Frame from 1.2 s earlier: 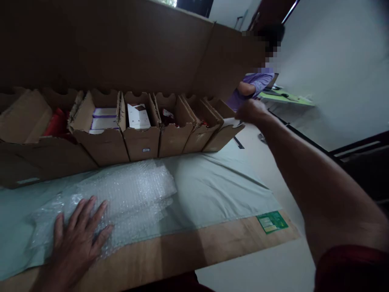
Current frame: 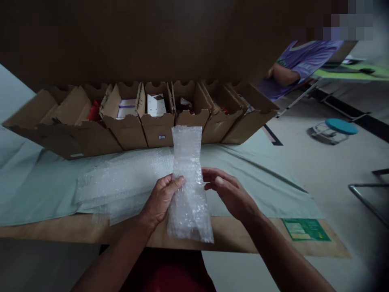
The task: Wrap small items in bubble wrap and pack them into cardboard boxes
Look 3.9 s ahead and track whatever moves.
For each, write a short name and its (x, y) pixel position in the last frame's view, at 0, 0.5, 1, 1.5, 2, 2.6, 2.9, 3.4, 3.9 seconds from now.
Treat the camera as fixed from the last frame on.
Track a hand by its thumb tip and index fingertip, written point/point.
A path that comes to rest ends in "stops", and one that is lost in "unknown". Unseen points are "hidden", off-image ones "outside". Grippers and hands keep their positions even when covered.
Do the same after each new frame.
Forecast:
stack of bubble wrap sheets: (128, 185) (128, 185) (128, 185) (128, 185) (128, 185) (128, 185) (132, 183) (132, 185) (140, 200)
bubble wrap sheet: (188, 185) (187, 197) (194, 186) (210, 204) (155, 184) (146, 177) (138, 177) (143, 183) (159, 198)
left hand: (188, 177)/(189, 182) (182, 181)/(183, 181) (175, 174)/(173, 173) (184, 191)/(185, 182) (135, 201)/(139, 207) (54, 211)/(58, 205) (93, 178)/(81, 173) (102, 179)/(97, 179) (105, 184)/(109, 183)
right hand: (213, 173)/(203, 171) (194, 180)/(193, 180) (203, 174)/(196, 177) (216, 188)/(204, 194) (159, 155)/(159, 159) (180, 159)/(185, 159) (166, 159)/(175, 162) (169, 168)/(176, 169) (183, 178)/(187, 174)

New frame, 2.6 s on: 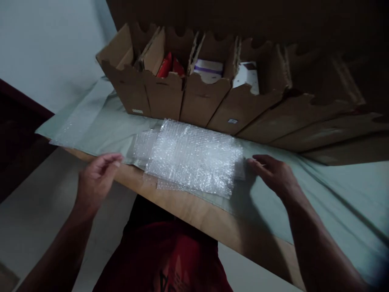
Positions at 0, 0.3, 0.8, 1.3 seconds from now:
stack of bubble wrap sheets: (182, 160) (185, 161) (191, 165) (201, 185)
bubble wrap sheet: (192, 158) (184, 155) (191, 164) (205, 186)
left hand: (123, 160)/(123, 155) (150, 141)/(138, 131) (163, 147)/(155, 144) (171, 155)/(167, 153)
right hand: (246, 156)/(247, 157) (225, 149)/(232, 155) (232, 162)/(237, 166) (249, 181)/(247, 176)

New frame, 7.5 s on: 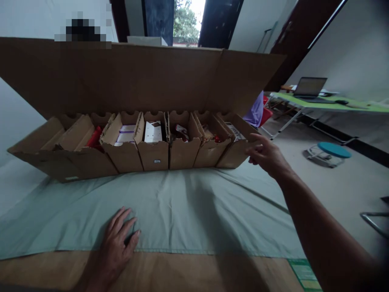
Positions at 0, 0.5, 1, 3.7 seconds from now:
cardboard bin with Super Meal carton: (238, 142) (250, 160) (251, 195) (210, 173)
left hand: (135, 229)/(138, 220) (133, 228)/(137, 221) (147, 240)/(152, 231) (183, 204)/(172, 181)
right hand: (245, 151)/(248, 137) (254, 169)/(250, 169) (357, 248)/(354, 238) (237, 171)/(229, 175)

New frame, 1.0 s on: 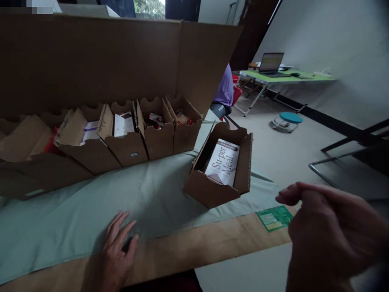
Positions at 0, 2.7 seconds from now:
cardboard bin with Super Meal carton: (220, 166) (184, 155)
left hand: (135, 231)/(139, 222) (165, 189)/(151, 170)
right hand: (294, 188)/(292, 181) (209, 148)/(204, 153)

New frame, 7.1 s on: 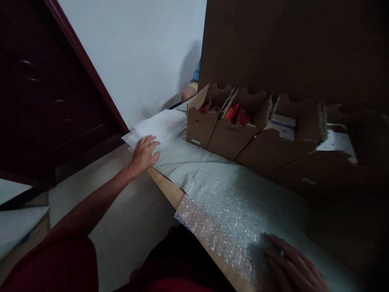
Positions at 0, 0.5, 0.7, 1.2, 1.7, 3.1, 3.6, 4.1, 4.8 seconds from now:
bubble wrap sheet: (224, 221) (224, 221) (224, 221) (224, 221) (230, 218) (229, 210) (229, 210) (228, 207) (227, 205)
bubble wrap sheet: (158, 128) (160, 128) (162, 156) (189, 173) (232, 213) (229, 209) (229, 209) (228, 206) (226, 204)
left hand: (157, 155)/(161, 147) (151, 140)/(155, 140) (163, 180)/(171, 182) (155, 192)/(165, 196) (179, 205)/(188, 211) (188, 196)/(188, 197) (197, 192)/(192, 191) (196, 188)/(194, 178) (194, 184)/(188, 172)
right hand: (274, 263)/(262, 252) (275, 255)/(266, 240) (247, 226)/(245, 205) (226, 170)/(219, 169) (269, 271)/(256, 265) (257, 263)/(255, 244) (271, 240)/(269, 235) (264, 226)/(274, 214) (241, 236)/(237, 220)

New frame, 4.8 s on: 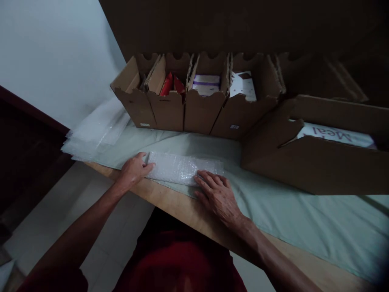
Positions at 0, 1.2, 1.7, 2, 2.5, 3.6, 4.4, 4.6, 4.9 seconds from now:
bubble wrap sheet: (182, 170) (204, 191) (207, 198) (209, 194) (212, 182) (207, 184) (206, 196) (214, 203) (236, 212)
bubble wrap sheet: (182, 169) (204, 191) (208, 199) (210, 194) (212, 182) (207, 185) (206, 196) (215, 203) (238, 213)
left hand: (152, 164)/(146, 156) (176, 217)/(166, 189) (187, 213)/(202, 203) (189, 208)/(195, 210) (197, 190)/(197, 182) (197, 179)/(196, 175) (199, 191)/(200, 169) (203, 200)/(208, 197) (228, 208)/(227, 208)
right hand: (197, 189)/(193, 178) (193, 215)/(186, 202) (204, 227)/(199, 214) (220, 225)/(212, 217) (226, 202)/(233, 188) (215, 179)/(216, 171) (213, 193)/(211, 186) (222, 206)/(225, 186) (255, 223)/(251, 212)

